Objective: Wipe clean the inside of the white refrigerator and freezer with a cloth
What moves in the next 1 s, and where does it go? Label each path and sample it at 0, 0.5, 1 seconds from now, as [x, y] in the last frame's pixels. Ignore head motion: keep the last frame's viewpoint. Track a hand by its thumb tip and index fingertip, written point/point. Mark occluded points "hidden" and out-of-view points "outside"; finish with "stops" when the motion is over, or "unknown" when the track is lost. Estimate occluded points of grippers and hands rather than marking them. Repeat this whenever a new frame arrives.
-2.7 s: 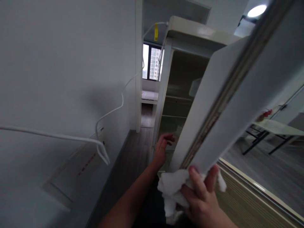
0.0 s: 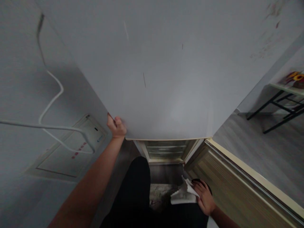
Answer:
white cloth: [183, 194] [180, 218] [146, 179]
white refrigerator door: [164, 70] [166, 81] [172, 80]
left hand: [116, 116]/[117, 109] [117, 116]/[116, 108] [144, 181]/[143, 165]
right hand: [195, 197]/[188, 186] [193, 220]/[185, 205] [148, 180]/[148, 179]

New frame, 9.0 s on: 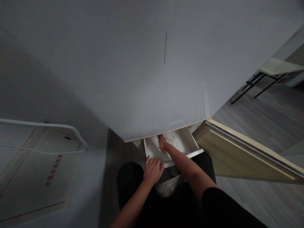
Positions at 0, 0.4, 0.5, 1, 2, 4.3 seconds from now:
white cloth: hidden hidden [167, 136] [156, 141] [152, 141] [144, 148]
left hand: [163, 163]/[161, 161] [163, 163]/[159, 163] [163, 163]/[160, 163] [162, 163]/[159, 162] [162, 162]/[159, 155] [162, 164]/[157, 154]

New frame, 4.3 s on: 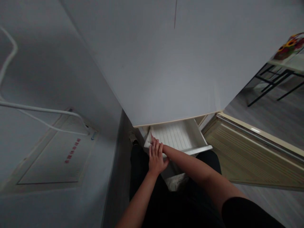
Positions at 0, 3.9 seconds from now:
left hand: [167, 156]/[162, 144] [154, 157]/[151, 151]

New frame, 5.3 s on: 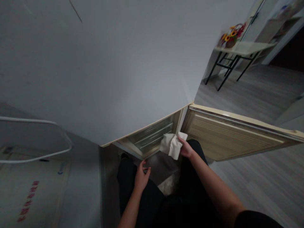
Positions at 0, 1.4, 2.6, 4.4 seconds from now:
white cloth: [172, 144] [182, 151] [183, 152] [162, 135]
white plastic freezer drawer: [153, 141] [160, 143] [159, 148] [158, 145]
left hand: [149, 167]/[144, 161] [161, 155]/[163, 156] [165, 161]/[169, 162] [154, 160]/[150, 156]
right hand: [175, 138]/[173, 140] [187, 142]/[181, 145] [186, 143]/[183, 147] [150, 163]/[143, 160]

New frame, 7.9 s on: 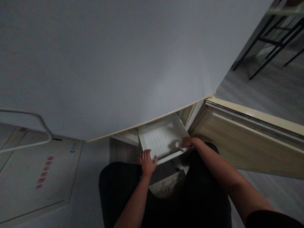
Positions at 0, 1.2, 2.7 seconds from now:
white cloth: [181, 145] [183, 136] [165, 153]
right hand: [180, 146]/[182, 146] [182, 140]/[180, 139] [162, 154]/[164, 156]

